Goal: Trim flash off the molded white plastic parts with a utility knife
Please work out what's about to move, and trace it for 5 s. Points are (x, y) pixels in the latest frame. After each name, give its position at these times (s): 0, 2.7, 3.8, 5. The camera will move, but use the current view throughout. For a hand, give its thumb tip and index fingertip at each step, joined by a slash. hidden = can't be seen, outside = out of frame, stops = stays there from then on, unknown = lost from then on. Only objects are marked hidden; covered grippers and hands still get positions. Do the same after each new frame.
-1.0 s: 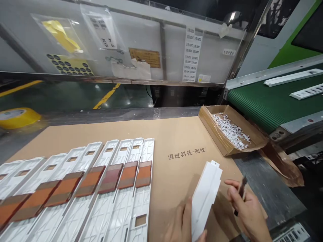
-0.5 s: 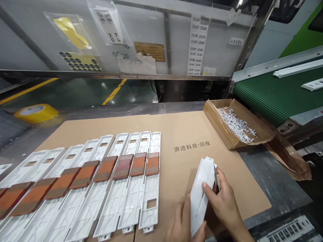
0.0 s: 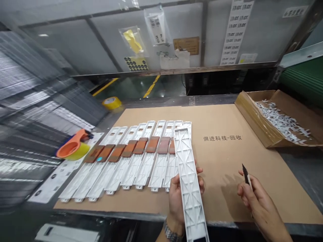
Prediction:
long white ribbed plastic part: (190, 186) (168, 198) (165, 197) (162, 197)
slim utility knife: (247, 179) hidden (185, 234) (185, 229)
left hand: (182, 172)/(194, 164) (158, 196)/(170, 182) (157, 196)/(168, 184) (155, 197)/(166, 181)

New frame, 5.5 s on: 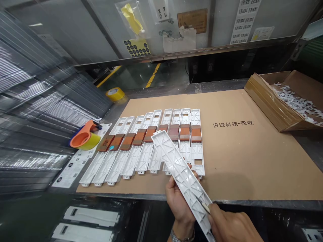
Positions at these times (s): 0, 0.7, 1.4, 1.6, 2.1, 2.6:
long white ribbed plastic part: (184, 182) (192, 185) (192, 185) (192, 185) (190, 184) (189, 185)
left hand: (174, 175)/(186, 165) (185, 170)/(196, 169) (185, 171)/(196, 169) (184, 172)/(196, 168) (181, 171)/(194, 166) (181, 173)/(193, 167)
right hand: (218, 213)/(211, 222) (225, 211)/(216, 207) (222, 211)/(214, 209) (222, 214)/(215, 214) (221, 213)/(215, 217) (220, 214)/(213, 217)

